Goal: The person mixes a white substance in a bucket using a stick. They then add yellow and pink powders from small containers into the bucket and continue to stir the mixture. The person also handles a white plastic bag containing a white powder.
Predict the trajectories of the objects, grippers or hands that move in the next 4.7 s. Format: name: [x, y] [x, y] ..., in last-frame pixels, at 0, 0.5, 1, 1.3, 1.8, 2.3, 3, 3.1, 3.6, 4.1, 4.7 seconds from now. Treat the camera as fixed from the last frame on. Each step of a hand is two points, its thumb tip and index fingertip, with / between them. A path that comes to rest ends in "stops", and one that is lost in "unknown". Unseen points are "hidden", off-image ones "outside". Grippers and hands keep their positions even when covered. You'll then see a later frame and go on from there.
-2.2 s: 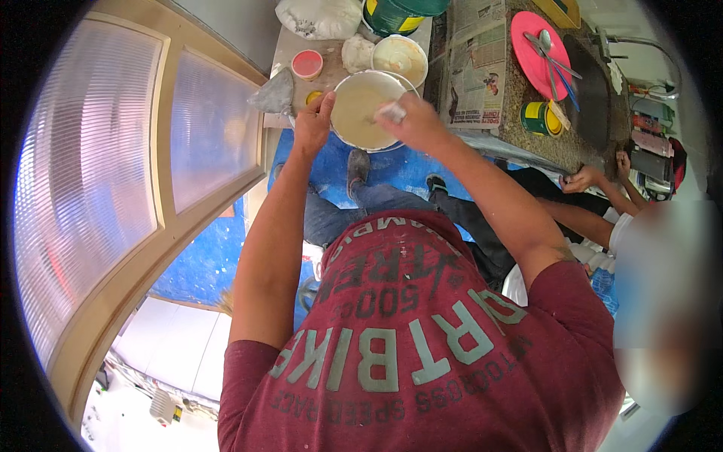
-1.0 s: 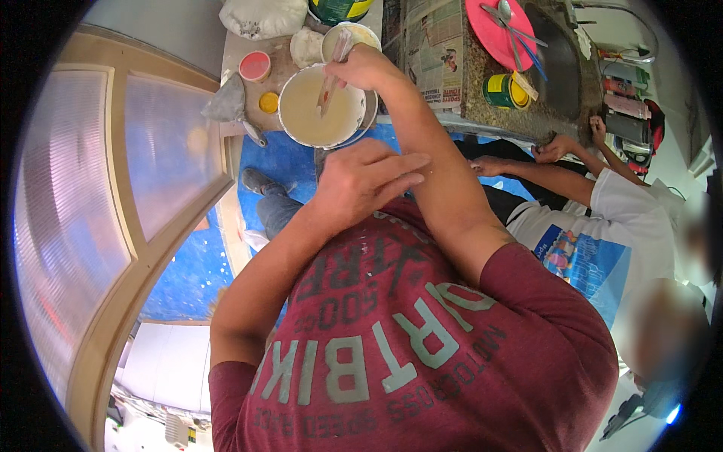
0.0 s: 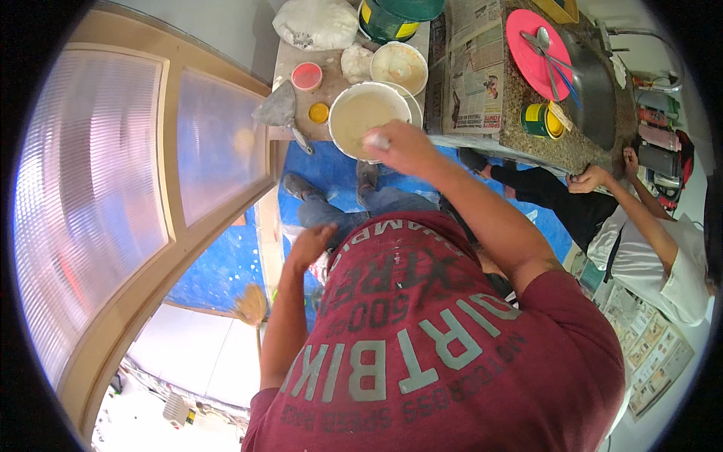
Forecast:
white paint bucket: [369, 121] [365, 121] [368, 122] [367, 122] [369, 120] [365, 122] [368, 121] [368, 121] [374, 121] [392, 132] [364, 127]
long wooden stirring stick: [374, 141] [371, 113] [384, 133] [377, 132] [373, 119] [377, 125] [362, 119] [374, 121] [384, 129] [421, 135] [434, 141]
left hand: [328, 225]/[324, 227] [328, 120]/[328, 111] [328, 119]/[328, 111] [327, 121]/[327, 113] [329, 119]/[328, 110] [325, 118]/[324, 110] [328, 119]/[326, 111] [327, 120]/[326, 112] [334, 121]/[333, 117] [368, 133]/[358, 119] [324, 131]/[323, 122]
right hand: [370, 147]/[370, 136] [364, 124]/[363, 110] [379, 144]/[385, 136] [372, 143]/[376, 132] [366, 128]/[364, 111] [371, 134]/[372, 121] [352, 129]/[351, 112] [363, 131]/[366, 114] [381, 134]/[389, 124] [407, 141]/[408, 128] [468, 140]/[452, 137]

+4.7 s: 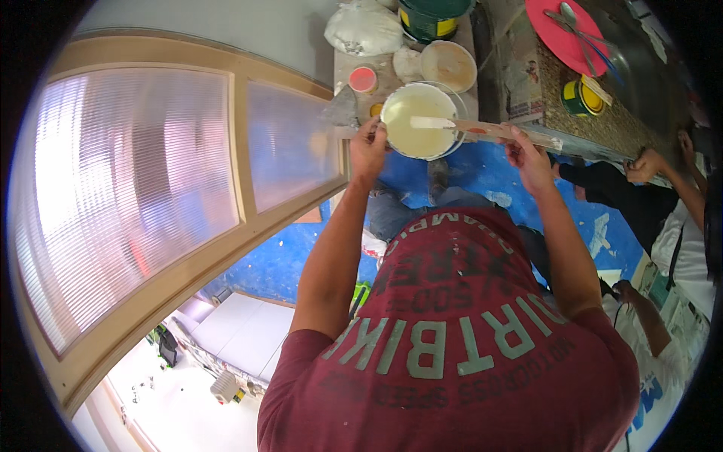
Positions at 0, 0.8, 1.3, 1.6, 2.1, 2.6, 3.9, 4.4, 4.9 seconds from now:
long wooden stirring stick: [483, 130] [492, 136] [491, 138] [493, 137] [477, 127] [441, 102] [447, 85] stops
left hand: [383, 126]/[383, 118] [386, 124]/[385, 118] [391, 127]/[388, 116] [390, 128]/[387, 117] [399, 125]/[397, 116] [397, 123]/[397, 115] [395, 122]/[397, 118] [390, 130]/[382, 115] [394, 169]/[393, 150]
right hand: [516, 128]/[502, 127] [527, 140]/[513, 136] [527, 142]/[513, 138] [527, 144]/[513, 138] [475, 130]/[473, 117] [432, 108]/[439, 100] [473, 113]/[493, 74] [504, 150]/[502, 113] [467, 143]/[485, 128]

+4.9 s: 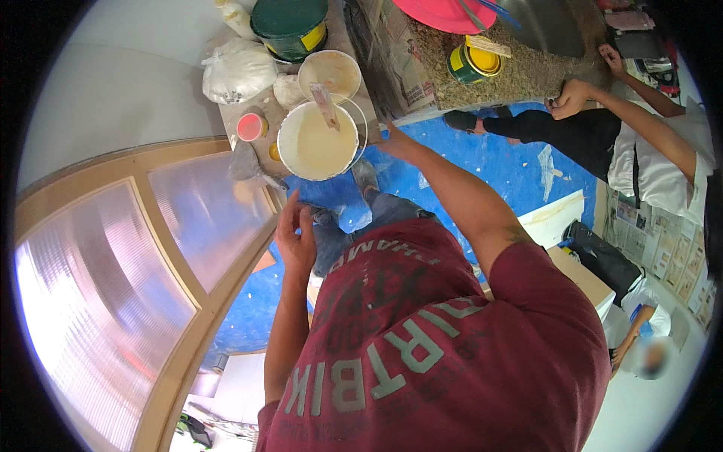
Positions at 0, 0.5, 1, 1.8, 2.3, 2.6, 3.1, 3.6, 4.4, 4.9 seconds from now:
small jar of yellow pigment: [275, 151] [275, 151] [275, 151] [275, 151] [275, 151] [275, 151] [275, 155] [272, 155] [268, 189] [278, 192]
bunch of thin wooden sticks: [488, 46] [488, 46] [488, 46] [488, 46] [488, 46] [488, 46] [488, 46] [490, 45] [455, 42] [287, 127]
left hand: [305, 213]/[297, 194] [288, 250]/[277, 231] [296, 243]/[283, 224] [313, 245]/[297, 221] [311, 251]/[291, 227] [309, 234]/[292, 210] [283, 163]/[265, 151] [285, 158]/[265, 149] [285, 194]/[269, 175] [288, 201]/[270, 175]
right hand: [374, 146]/[388, 122] [353, 151]/[370, 132] [356, 160]/[358, 134] [377, 177]/[379, 139] [429, 232]/[394, 215] [421, 223]/[392, 213] [491, 194]/[491, 183] [517, 52]/[512, 61] [492, 37]/[469, 23] [306, 113]/[298, 117]

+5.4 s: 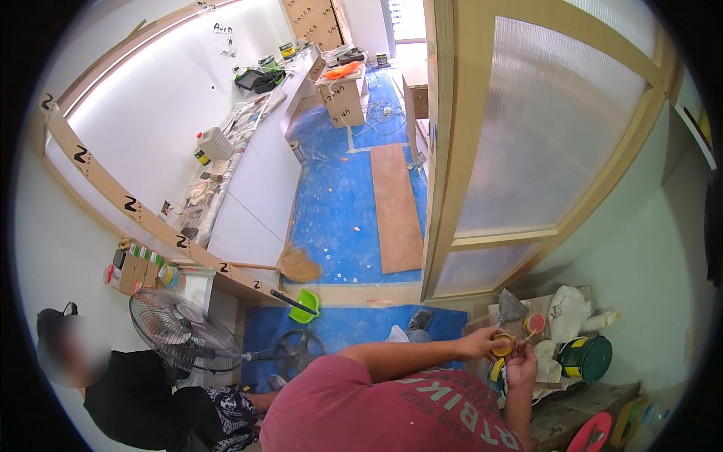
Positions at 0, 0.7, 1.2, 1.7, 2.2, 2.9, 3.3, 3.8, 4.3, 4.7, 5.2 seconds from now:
small jar of yellow pigment: [502, 346] [497, 349] [443, 293] [388, 228] [469, 298] [503, 317] [508, 317] [517, 321] [531, 336] [530, 340] [523, 345]
bunch of thin wooden sticks: [528, 338] [509, 342] [524, 327] [520, 324] [525, 328] [545, 346] [542, 355] [527, 343] [522, 348] [525, 346] [517, 348]
left hand: [507, 341]/[509, 339] [495, 331]/[503, 341] [432, 280]/[454, 281] [369, 224]/[386, 209] [459, 286]/[479, 283] [500, 303]/[517, 308] [504, 302]/[519, 309] [511, 305]/[520, 316] [527, 319]/[531, 331] [526, 323]/[528, 335] [522, 330]/[519, 342]
right hand: [529, 345]/[526, 341] [526, 345]/[523, 345] [529, 337]/[525, 337] [525, 337]/[524, 327] [527, 341]/[526, 332] [548, 360]/[545, 354] [547, 364]/[545, 362] [535, 359]/[532, 358] [527, 358]/[525, 359] [530, 354]/[527, 355] [527, 359]/[525, 357]

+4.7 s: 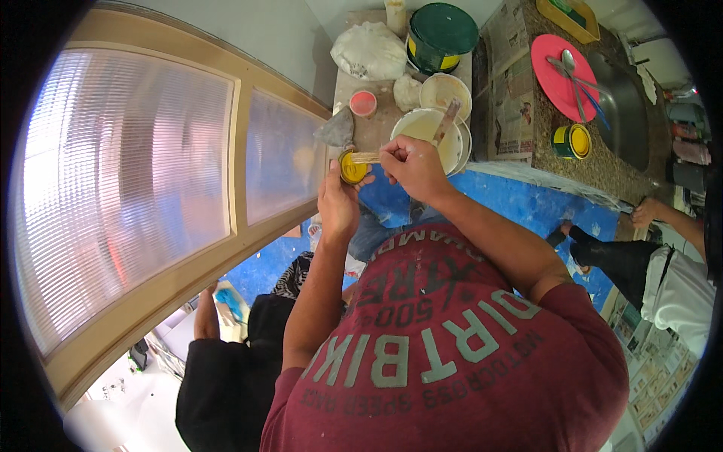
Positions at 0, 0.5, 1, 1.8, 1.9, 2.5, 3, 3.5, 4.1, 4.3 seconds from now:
small jar of yellow pigment: [354, 167] [361, 173] [355, 171] [377, 168] [384, 166] [395, 163] [394, 159] [367, 169] [364, 171] [369, 160]
bunch of thin wooden sticks: [369, 157] [369, 171] [425, 137] [426, 143] [413, 152] [410, 166] [404, 167] [416, 139] [423, 141] [408, 150]
left hand: [332, 160]/[355, 150] [343, 162]/[365, 160] [338, 164]/[359, 156] [361, 159]/[381, 152] [368, 155]/[389, 150] [378, 153]/[395, 151] [376, 150]/[395, 145] [350, 166]/[369, 157] [349, 168]/[368, 157] [352, 159]/[371, 145]
right hand: [382, 156]/[383, 159] [387, 163]/[385, 160] [437, 135]/[436, 134] [441, 143]/[440, 140] [434, 150]/[431, 146] [423, 164]/[423, 159] [419, 165]/[419, 172] [430, 141]/[431, 142] [433, 141]/[435, 140] [426, 153]/[426, 160]

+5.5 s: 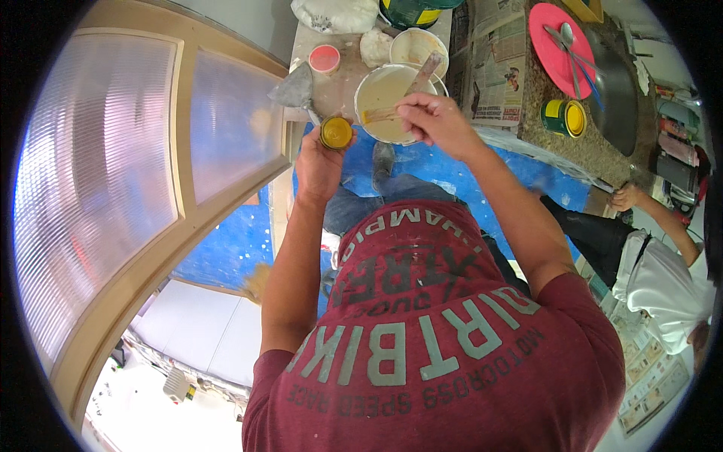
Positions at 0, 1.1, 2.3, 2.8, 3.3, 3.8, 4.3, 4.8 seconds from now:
small jar of yellow pigment: [336, 133] [334, 130] [330, 110] [340, 100] stops
bunch of thin wooden sticks: [382, 114] [391, 106] [398, 106] [415, 102] [418, 105] [429, 121] [412, 108] [389, 116]
left hand: [317, 126]/[340, 115] [315, 125]/[338, 114] [316, 102]/[328, 99] [275, 122]/[302, 108] [355, 160]/[345, 139] [368, 160]/[358, 151] [371, 179]/[360, 166] [361, 221]/[355, 211]
right hand: [402, 111]/[395, 113] [404, 102]/[403, 99] [416, 105]/[413, 107] [434, 104]/[430, 102] [437, 107]/[433, 105] [448, 123]/[444, 123] [433, 110]/[430, 108] [393, 117]/[397, 113]

